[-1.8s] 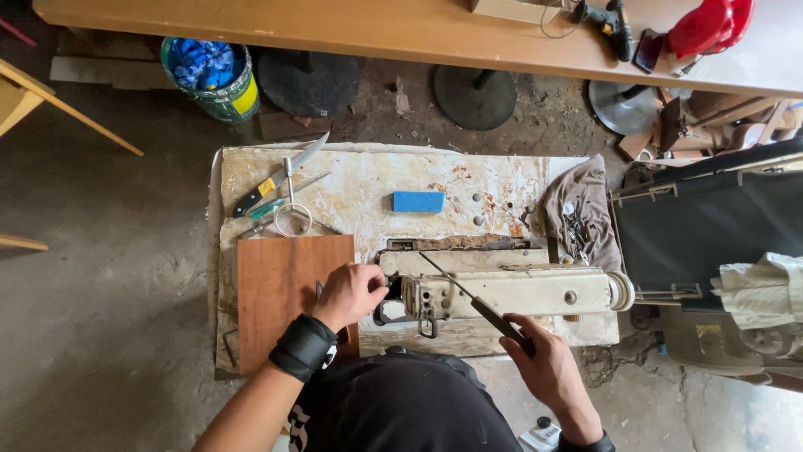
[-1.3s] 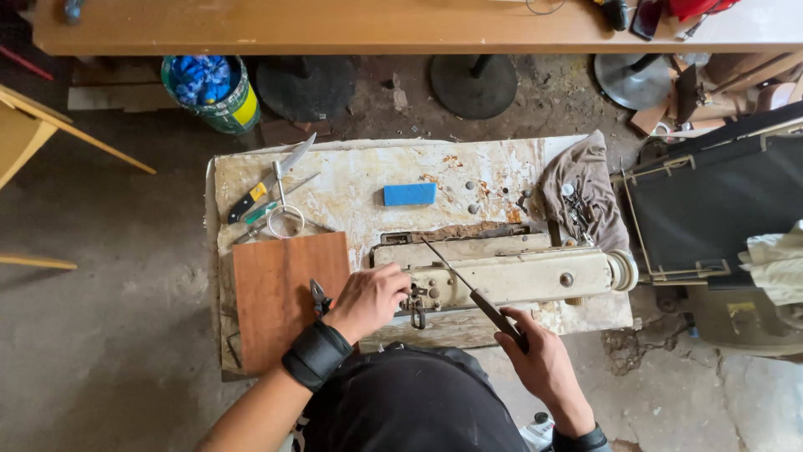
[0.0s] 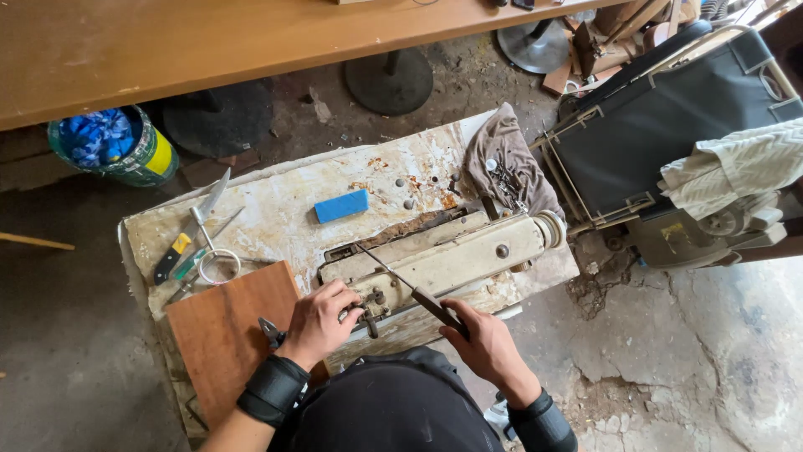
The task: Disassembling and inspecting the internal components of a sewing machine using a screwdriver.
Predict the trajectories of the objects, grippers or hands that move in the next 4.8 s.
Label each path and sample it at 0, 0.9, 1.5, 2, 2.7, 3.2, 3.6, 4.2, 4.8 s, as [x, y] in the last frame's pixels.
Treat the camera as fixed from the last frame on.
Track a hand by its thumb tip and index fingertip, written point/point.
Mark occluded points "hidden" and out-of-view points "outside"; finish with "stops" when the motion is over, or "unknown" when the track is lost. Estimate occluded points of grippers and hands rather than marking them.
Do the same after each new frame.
long wooden-handled screwdriver: [414, 291] [411, 290] [410, 290] [423, 291] [438, 283] [475, 288] [539, 254] [552, 178] [499, 168]
small forked metal part: [355, 305] [356, 297] [333, 293] [286, 253] [285, 234] stops
left hand: [360, 310]/[355, 302] [348, 297]/[347, 294] [321, 290]/[326, 290] [274, 248]/[276, 246] [283, 228]/[278, 220] [298, 268]/[291, 254] [394, 228]/[385, 207] [435, 238]/[417, 221] [361, 259]/[338, 250]
right hand: [442, 328]/[443, 301] [441, 326]/[442, 298] [439, 326]/[440, 297] [451, 326]/[454, 301] [466, 314]/[471, 291] [493, 334]/[500, 314] [556, 294]/[562, 278] [550, 196]/[549, 196] [508, 186]/[513, 185]

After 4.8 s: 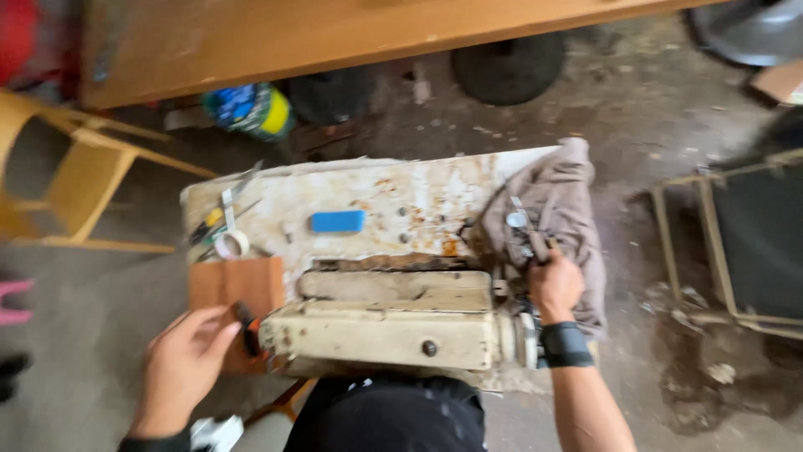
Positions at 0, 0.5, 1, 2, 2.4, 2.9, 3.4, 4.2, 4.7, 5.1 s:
long wooden-handled screwdriver: [533, 234] [587, 263] [539, 379] [193, 326] [190, 323] [202, 325] [347, 296] [364, 294] [365, 292] [375, 291]
small dark screw: hidden hidden [456, 375] [170, 372] [182, 364] [208, 350] [249, 349] [255, 358] [249, 362] [249, 361]
left hand: [233, 327]/[219, 311] [246, 324]/[234, 305] [250, 363]/[246, 335] [159, 386]/[154, 374] [186, 373]/[175, 367] [216, 358]/[211, 346] [251, 357]/[252, 345] [255, 357]/[258, 351] [252, 364]/[250, 359] [255, 361]/[250, 353]
right hand: [536, 261]/[546, 260] [559, 293]/[565, 289] [461, 385]/[461, 369] [187, 381]/[189, 371] [185, 377]/[192, 363] [213, 359]/[223, 349] [345, 339]/[357, 333] [351, 332]/[355, 328] [351, 330]/[356, 327] [361, 328]/[367, 325]

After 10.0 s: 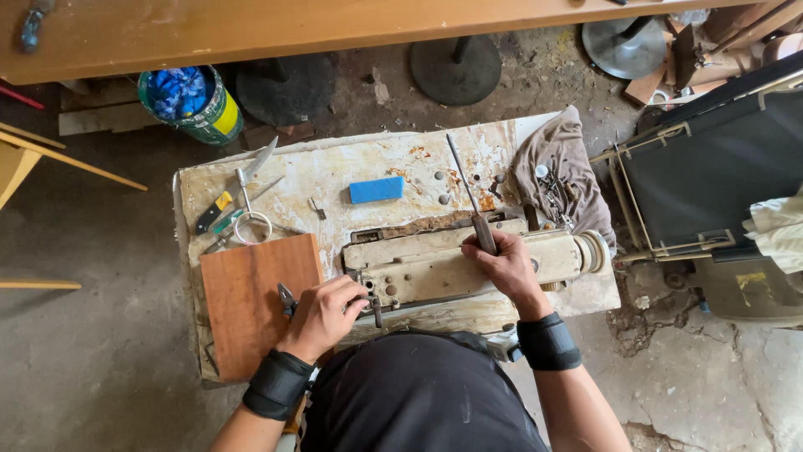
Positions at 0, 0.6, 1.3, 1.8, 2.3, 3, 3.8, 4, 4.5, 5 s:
long wooden-handled screwdriver: [477, 212] [476, 212] [438, 266] [611, 233] [599, 209] [583, 165] [544, 161] [544, 162] [566, 165] [685, 199]
small dark screw: [366, 296] [370, 301] [443, 305] hidden hidden hidden hidden hidden hidden hidden
left hand: [366, 300]/[361, 293] [371, 301]/[370, 295] [436, 307]/[436, 298] [493, 278]/[492, 262] [436, 277]/[430, 265] [435, 275]/[429, 264] [435, 269]/[426, 259] [436, 258]/[425, 247] [402, 261]/[390, 253] [544, 267]/[539, 243]
right hand: [465, 249]/[465, 247] [465, 249]/[465, 249] [451, 315]/[448, 299] [596, 267]/[594, 262] [593, 232]/[595, 234] [582, 187]/[584, 186] [549, 184]/[558, 189] [548, 184]/[558, 189] [568, 192]/[573, 195] [628, 238]/[621, 229]

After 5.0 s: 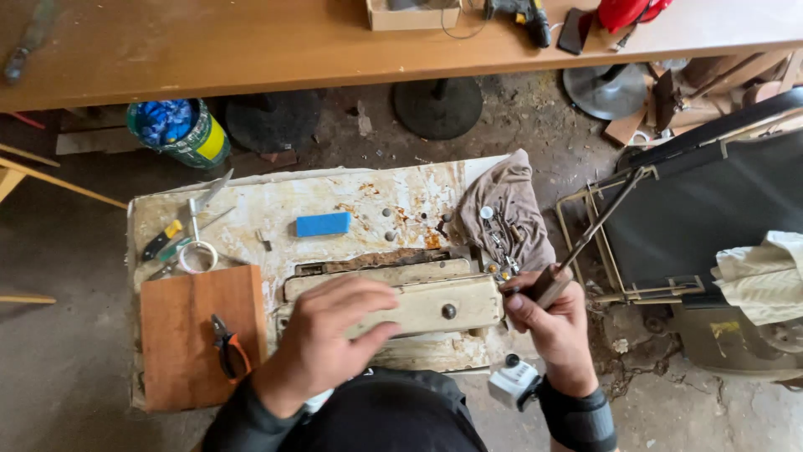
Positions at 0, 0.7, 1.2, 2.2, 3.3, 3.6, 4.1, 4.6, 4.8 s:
long wooden-handled screwdriver: [568, 261] [352, 272] [336, 269] [407, 254] stops
small dark screw: [507, 290] [290, 342] [278, 340] [279, 336] [280, 331] [279, 332] hidden hidden hidden
left hand: [399, 327]/[391, 304] [263, 359]/[251, 342] [258, 354]/[245, 341] [277, 338]/[279, 329] [279, 335]/[277, 323] [276, 332]/[278, 327] [276, 333]/[274, 332] [276, 328]/[275, 327] [277, 330]/[277, 323]
right hand: [515, 296]/[511, 286] [317, 336]/[312, 325] [303, 324]/[306, 325] [397, 293]/[399, 298] [397, 293]/[398, 297] [397, 293]/[398, 298] [395, 293]/[399, 301] [395, 293]/[396, 296] [395, 293]/[395, 295]

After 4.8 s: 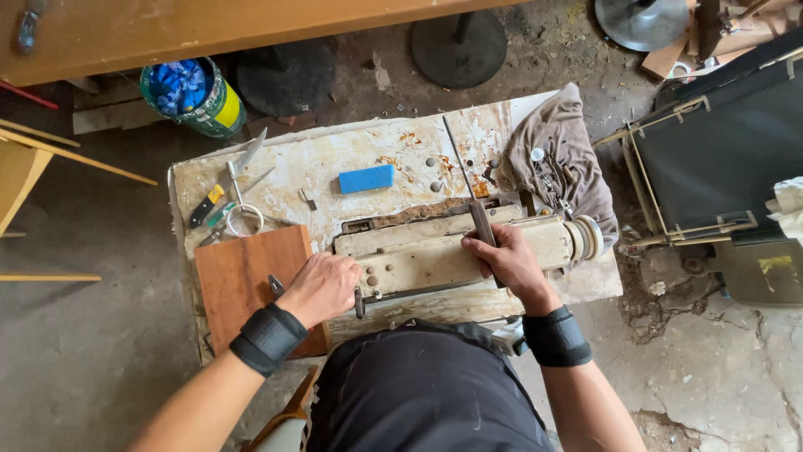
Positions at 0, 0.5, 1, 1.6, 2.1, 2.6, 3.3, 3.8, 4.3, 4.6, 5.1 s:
long wooden-handled screwdriver: [474, 198] [473, 198] [475, 199] [475, 198] [464, 233] [574, 227] [597, 187] [603, 181] [581, 149] [620, 149] [593, 158]
left hand: [346, 286]/[346, 279] [339, 288]/[338, 279] [340, 280]/[336, 275] [349, 277]/[342, 270] [378, 288]/[376, 276] [563, 266]/[572, 243] [481, 263]/[479, 227] [484, 259]/[478, 224] [479, 256]/[473, 221] [424, 229]/[408, 211] [334, 278]/[320, 268]
right hand: [465, 241]/[464, 244] [466, 241]/[465, 244] [465, 241]/[464, 244] [467, 241]/[465, 243] [467, 283]/[470, 279] [582, 268]/[573, 252] [591, 211]/[593, 212] [593, 203]/[597, 207] [572, 176]/[582, 175] [602, 177]/[608, 174] [571, 202]/[573, 182]

